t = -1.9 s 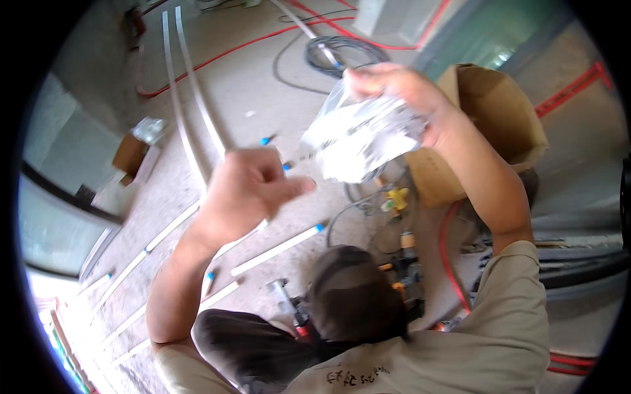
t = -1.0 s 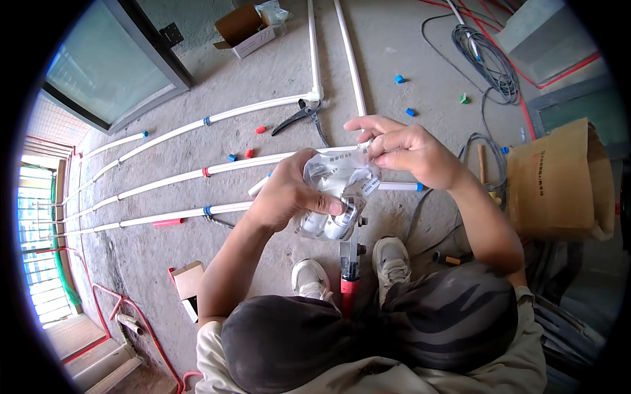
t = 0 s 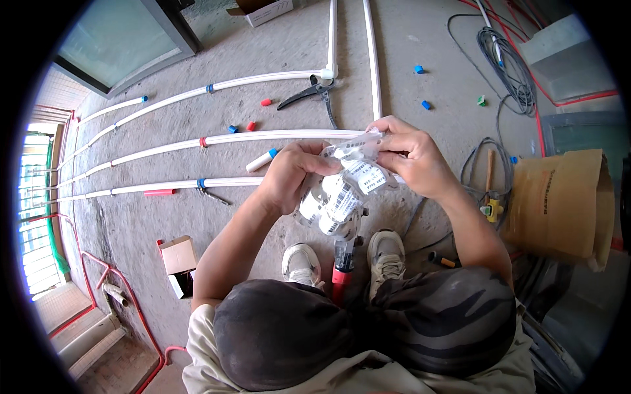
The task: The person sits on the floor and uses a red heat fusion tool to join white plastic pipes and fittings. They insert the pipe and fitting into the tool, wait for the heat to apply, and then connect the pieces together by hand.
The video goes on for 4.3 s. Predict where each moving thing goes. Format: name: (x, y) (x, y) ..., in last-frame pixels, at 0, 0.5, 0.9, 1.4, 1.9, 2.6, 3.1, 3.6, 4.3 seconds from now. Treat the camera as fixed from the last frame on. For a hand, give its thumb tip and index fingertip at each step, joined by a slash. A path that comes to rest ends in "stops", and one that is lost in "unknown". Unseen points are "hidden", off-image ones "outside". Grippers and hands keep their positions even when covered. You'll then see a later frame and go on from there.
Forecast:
clear plastic bag of pipe fittings: (343, 189) (314, 201) (246, 240) (235, 235) (241, 242) (248, 246) stops
white pipe coupling: hidden hidden hidden (391, 158) (387, 184) (405, 251) (392, 243) (436, 165) (407, 306)
red-handled heat fusion tool: (343, 262) (343, 262) (343, 262) (343, 262) (343, 262) (352, 248) (352, 234) (346, 235) (346, 235)
left hand: (338, 162)/(344, 161) (322, 166)/(315, 171) (270, 226)/(265, 223) (208, 223)/(208, 223) (253, 246)/(255, 242) (362, 269)/(359, 274) (360, 258)/(359, 264) (294, 235)/(281, 241) (331, 280)/(313, 279)
right hand: (379, 156)/(368, 152) (358, 162)/(358, 156) (328, 225)/(329, 221) (407, 150)/(389, 144) (397, 176)/(389, 182) (421, 231)/(403, 245) (407, 220)/(393, 244) (448, 151)/(434, 153) (409, 298)/(418, 291)

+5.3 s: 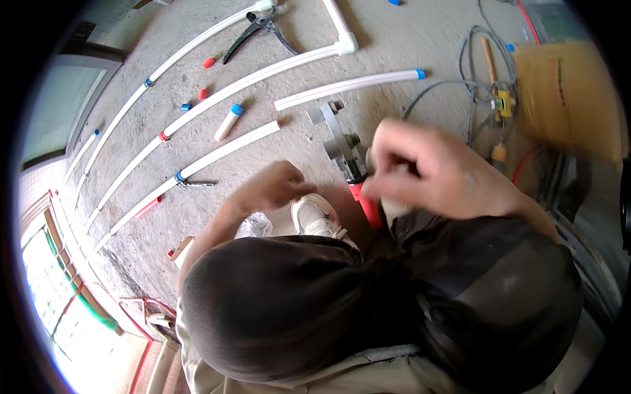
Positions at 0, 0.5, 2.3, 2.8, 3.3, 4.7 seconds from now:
white pipe coupling: hidden hidden (408, 84) (408, 84) (408, 84) (423, 114)
white pipe length with red stripe: (349, 85) (349, 90) (331, 90) (363, 71) (217, 84) (246, 150)
blue pipe end cap: (421, 74) (421, 75) hidden hidden (275, 173) (275, 173)
left hand: (314, 187)/(296, 197) (214, 129)/(205, 134) (293, 135)/(278, 139) (314, 105)/(280, 69) (207, 45)/(238, 47) (284, 125)/(264, 138)
right hand: (373, 186)/(386, 171) (417, 79)/(419, 68) (387, 45)/(386, 45) (380, 39)/(386, 44) (328, 83)/(306, 29) (436, 134)/(390, 104)

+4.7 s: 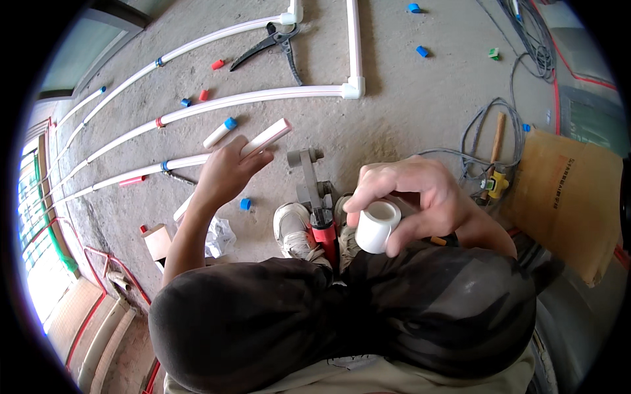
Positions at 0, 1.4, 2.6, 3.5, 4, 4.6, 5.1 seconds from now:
white pipe coupling: (377, 227) (347, 190) (351, 200) (351, 195) (348, 211) stops
white pipe length with red stripe: (230, 164) (245, 206) (247, 205) (243, 204) stops
left hand: (267, 157)/(248, 161) (277, 208)/(260, 208) (285, 210)/(268, 207) (287, 210)/(265, 206) (281, 220)/(261, 214) (284, 220)/(264, 215) (286, 219)/(267, 213)
right hand: (385, 243)/(355, 198) (347, 199)/(345, 189) (348, 206)/(344, 197) (351, 211)/(352, 205) (343, 222)/(340, 217) stops

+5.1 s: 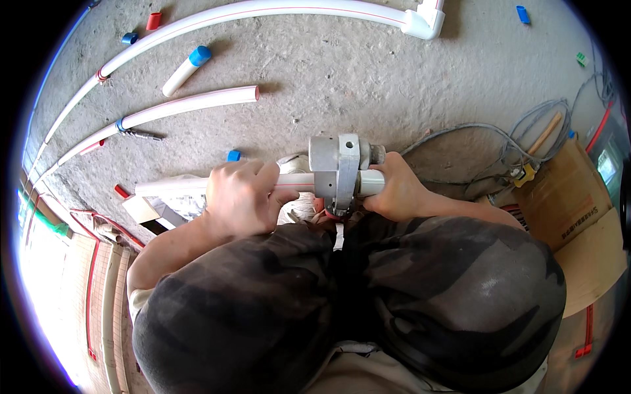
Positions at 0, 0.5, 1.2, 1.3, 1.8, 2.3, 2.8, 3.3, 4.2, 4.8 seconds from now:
white pipe coupling: (371, 182) (374, 181) (368, 153) (369, 150) (377, 156) (375, 164) (376, 164) (371, 162) (371, 161) (382, 159)
white pipe length with red stripe: (229, 184) (229, 189) (229, 181) (228, 179) (230, 173) (234, 176) (233, 174) (233, 172) (226, 173) (197, 192)
left hand: (291, 195)/(266, 187) (295, 196)/(272, 187) (298, 177)/(274, 173) (299, 176)/(274, 172) (295, 179)/(282, 175) (283, 178)/(283, 175) (287, 179)/(286, 176) (283, 175)/(282, 170) (300, 178)/(274, 171) (249, 187)/(217, 185)
right hand: (366, 199)/(363, 189) (360, 198)/(351, 186) (366, 175)/(364, 160) (366, 173)/(361, 158) (373, 178)/(359, 161) (370, 182)/(359, 167) (369, 182)/(356, 170) (366, 181)/(361, 169) (364, 175)/(364, 149) (379, 164)/(368, 153)

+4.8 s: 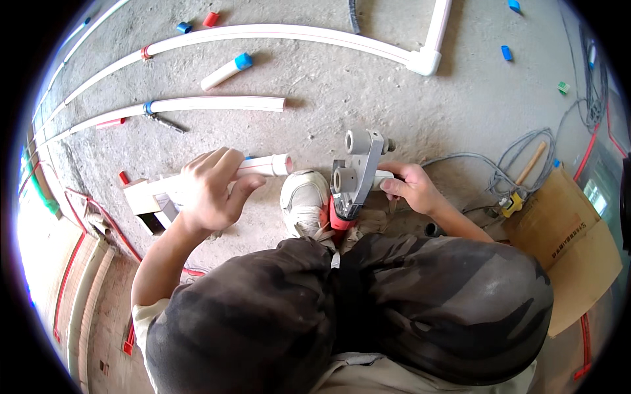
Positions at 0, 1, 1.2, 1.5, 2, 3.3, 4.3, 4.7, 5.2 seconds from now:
white pipe coupling: (384, 180) (418, 200) (416, 201) (412, 202) (409, 202) (411, 205) (386, 250) (431, 338) (433, 362)
white pipe length with red stripe: (215, 175) (264, 187) (263, 186) (258, 184) (255, 181) (245, 179) hidden outside outside
left hand: (265, 180)/(235, 175) (347, 213)/(322, 181) (346, 213)/(322, 180) (342, 212)/(326, 179) (335, 209)/(327, 180) (327, 215)/(323, 194) unknown
right hand: (381, 183)/(371, 175) (400, 224)/(402, 177) (400, 228)/(400, 177) (395, 226)/(397, 181) (387, 223)/(393, 179) (383, 223)/(397, 177) (353, 284)/(373, 213) (478, 275)/(368, 150) (518, 295)/(307, 287)

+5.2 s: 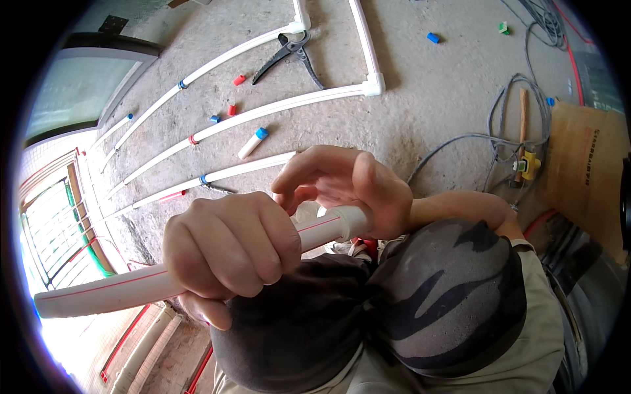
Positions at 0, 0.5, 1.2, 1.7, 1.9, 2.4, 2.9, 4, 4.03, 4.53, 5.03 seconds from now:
white pipe coupling: (351, 222) (343, 239) (337, 230) (345, 201) (331, 192) (333, 215) (325, 199) (293, 173) (293, 176) (295, 211) (296, 221)
white pipe length with red stripe: (202, 271) (200, 282) (192, 249) (244, 117) (255, 94) (261, 127) (266, 108) (210, 123) (212, 125) (188, 157) (198, 163)
left hand: (218, 335)/(215, 286) (218, 341)/(217, 291) (215, 303)/(220, 258) (264, 83)/(267, 125) (272, 63)/(275, 88) (314, 117)/(283, 143) (295, 84)/(282, 107) (178, 96)/(203, 105) (179, 99)/(203, 107) (152, 123)/(192, 129) (176, 133)/(217, 137)
right hand: (384, 145)/(271, 191) (389, 177)/(292, 210) (389, 136)/(312, 194) (365, 120)/(319, 147) (357, 132)/(313, 158) (333, 232)/(339, 221) (317, 223)/(318, 211) (323, 253)/(289, 171) (325, 255)/(290, 174) (324, 214)/(310, 149) (325, 220)/(308, 200)

